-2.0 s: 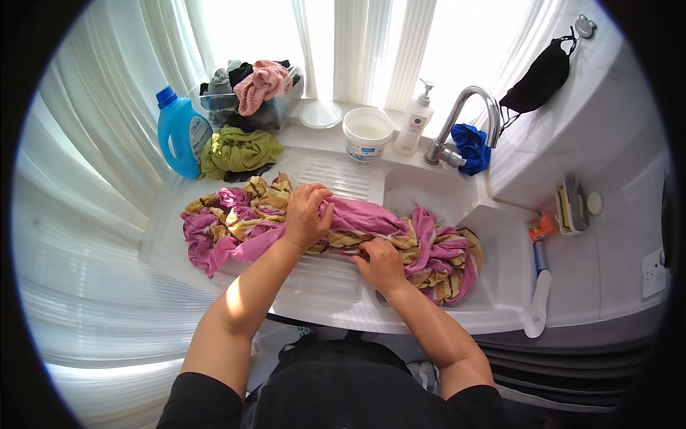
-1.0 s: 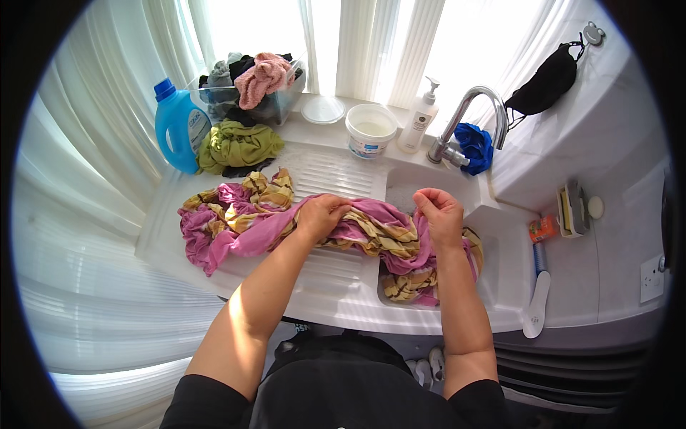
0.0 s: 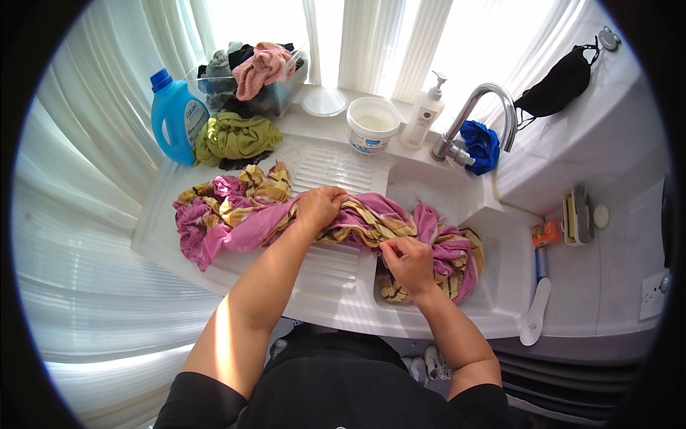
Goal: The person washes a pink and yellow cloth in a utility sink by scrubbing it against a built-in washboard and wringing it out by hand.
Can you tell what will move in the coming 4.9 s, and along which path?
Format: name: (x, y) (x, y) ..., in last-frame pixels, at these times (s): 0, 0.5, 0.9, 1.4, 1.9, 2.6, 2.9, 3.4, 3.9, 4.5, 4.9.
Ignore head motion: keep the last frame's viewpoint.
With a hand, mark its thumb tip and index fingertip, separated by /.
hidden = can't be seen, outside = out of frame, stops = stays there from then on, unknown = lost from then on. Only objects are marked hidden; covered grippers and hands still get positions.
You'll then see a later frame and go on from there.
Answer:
pink and yellow cloth: (354, 221) (354, 220) (355, 222) (353, 229) (359, 228) (370, 236) (369, 235) (373, 233) (362, 226) (369, 225) (358, 226)
left hand: (347, 196)/(344, 194) (345, 197)/(340, 195) (341, 200)/(338, 198) (413, 245)/(414, 221) (406, 249)/(409, 223) (432, 298)/(450, 277) (431, 297)/(446, 279) (402, 264)/(421, 236) (336, 250)/(352, 194) (412, 236)/(426, 203) (392, 247)/(402, 216)
right hand: (384, 243)/(389, 243) (442, 199)/(453, 173) (467, 204)/(465, 195) (429, 220)/(428, 210) (461, 224)/(462, 223) (481, 284)/(479, 279) (491, 279)/(487, 269) (482, 248)/(487, 244) (406, 256)/(407, 247) (444, 245)/(453, 218) (416, 247)/(417, 232)

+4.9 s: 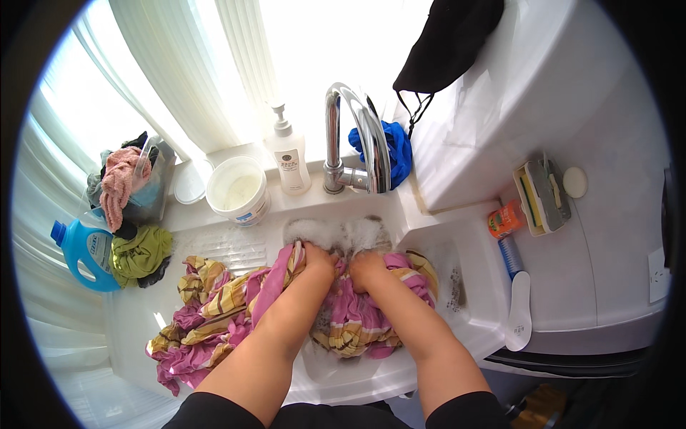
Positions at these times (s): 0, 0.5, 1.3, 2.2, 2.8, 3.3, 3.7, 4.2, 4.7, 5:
pink and yellow cloth: (289, 284) (302, 279) (251, 283) (238, 329) (240, 330) (237, 326) (235, 294) (231, 292) (233, 309) (234, 319)
left hand: (333, 291)/(334, 251) (303, 287)/(305, 236) (175, 300)/(188, 284) (237, 336)/(215, 300) (235, 332)/(227, 325) (244, 336)/(235, 311) (222, 265)/(206, 255) (212, 269)/(202, 268) (224, 294)/(219, 293) (234, 322)/(224, 300)
right hand: (358, 283)/(355, 264) (384, 252)/(381, 241) (324, 286)/(316, 264) (254, 355)/(245, 315) (243, 345)/(241, 317) (245, 346)/(235, 313) (232, 277)/(242, 261) (229, 260)/(237, 247) (230, 302)/(235, 283) (242, 338)/(233, 303)

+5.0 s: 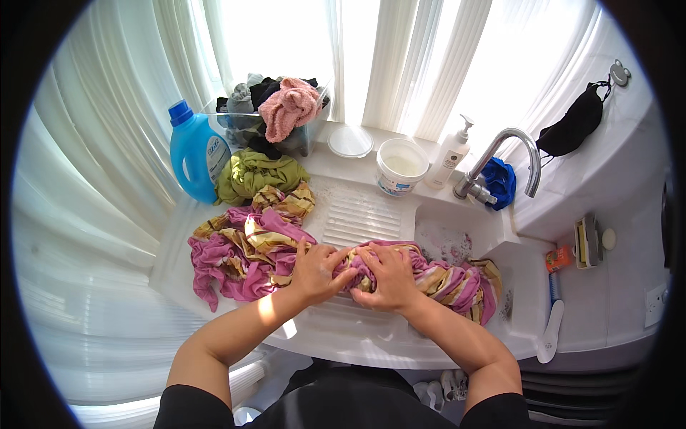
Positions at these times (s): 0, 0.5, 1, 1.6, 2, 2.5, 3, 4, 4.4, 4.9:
pink and yellow cloth: (352, 269) (350, 247) (353, 248) (359, 250) (368, 272) (368, 271) (357, 277) (352, 272) (360, 293) (363, 259)
left hand: (352, 272)/(345, 250) (351, 230)/(346, 233) (356, 217)/(353, 209) (367, 210)/(359, 205) (370, 264)/(360, 260) (370, 284)/(361, 256) (327, 244)/(311, 241) (306, 282)/(301, 248) (363, 306)/(357, 275) (361, 247)/(351, 240)
right hand: (354, 289)/(358, 255) (354, 255)/(365, 235) (363, 221)/(375, 217) (361, 235)/(372, 228) (359, 288)/(368, 256) (396, 253)/(413, 251) (392, 256)/(406, 236) (396, 292)/(420, 257) (359, 321)/(375, 283) (365, 260)/(378, 246)

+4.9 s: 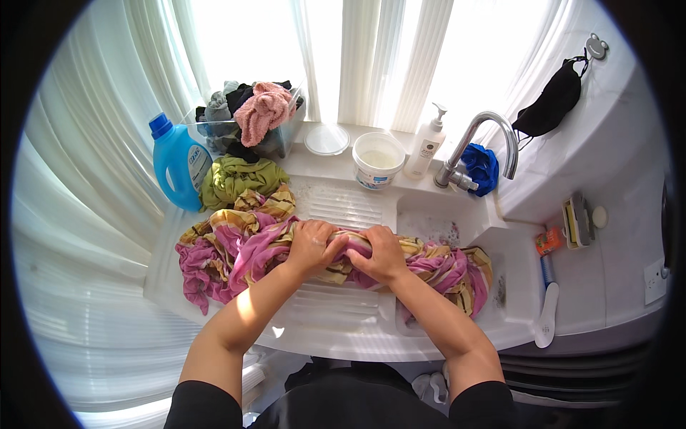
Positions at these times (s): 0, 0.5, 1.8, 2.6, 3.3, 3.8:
pink and yellow cloth: (345, 255) (342, 254) (339, 295) (339, 268) (341, 252) (345, 245)
left hand: (342, 243)/(332, 237) (346, 228)/(328, 215) (344, 312)/(329, 286) (339, 242)/(333, 248) (338, 221)/(333, 219) (343, 216)/(336, 219)
right hand: (347, 256)/(359, 241) (346, 242)/(351, 225) (348, 308)/(358, 295) (339, 274)/(350, 251) (348, 229)/(353, 225) (351, 225)/(357, 224)

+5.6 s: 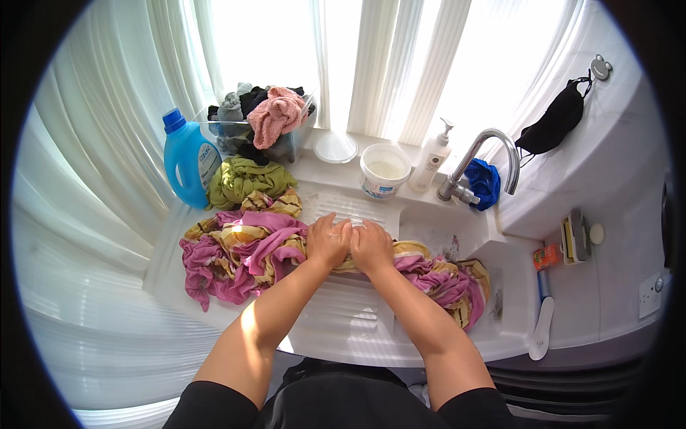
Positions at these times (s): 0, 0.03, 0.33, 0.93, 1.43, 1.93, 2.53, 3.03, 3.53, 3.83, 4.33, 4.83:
pink and yellow cloth: (347, 260) (346, 263) (343, 294) (344, 298) (347, 312) (349, 308) (349, 314) (351, 275) (347, 260) (342, 300) (341, 323) (339, 277)
left hand: (349, 231)/(346, 229) (349, 234)/(346, 232) (344, 286)/(338, 286) (348, 293)/(336, 288) (347, 327)/(340, 318) (353, 320)/(352, 294) (350, 334)/(350, 304) (348, 270)/(344, 260) (341, 232)/(337, 225) (336, 293)/(331, 291) (333, 334)/(330, 310) (336, 284)/(330, 259)
right hand: (351, 239)/(356, 236) (348, 243)/(353, 240) (344, 293)/(347, 286) (343, 304)/(347, 282) (351, 329)/(355, 319) (355, 328)/(357, 299) (352, 339)/(360, 308) (353, 289)/(357, 261) (354, 235)/(361, 230) (344, 305)/(347, 285) (348, 338)/(354, 306) (342, 290)/(350, 259)

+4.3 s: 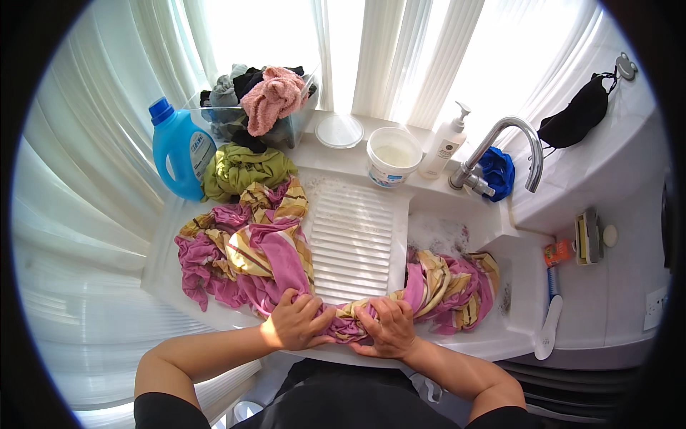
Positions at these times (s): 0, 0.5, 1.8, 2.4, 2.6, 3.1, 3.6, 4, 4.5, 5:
pink and yellow cloth: (345, 322) (342, 271) (347, 293) (363, 285) (365, 289) (394, 237) (381, 257) (385, 254) (399, 243) (338, 247)
left hand: (337, 333)/(333, 308) (339, 279)/(332, 252) (319, 262)/(298, 265) (326, 335)/(331, 274) (306, 305)/(325, 279) (404, 229)/(382, 217) (418, 245)/(418, 239) (418, 240)/(426, 227) (351, 247)/(377, 229) (250, 242)/(261, 216)
right hand: (352, 337)/(359, 305) (346, 285)/(355, 251) (383, 307)/(398, 284) (436, 297)/(462, 266) (433, 322)/(447, 299) (477, 236)/(490, 232) (423, 241)/(430, 239) (432, 241)/(437, 235) (448, 259)/(458, 242) (372, 269)/(372, 247)

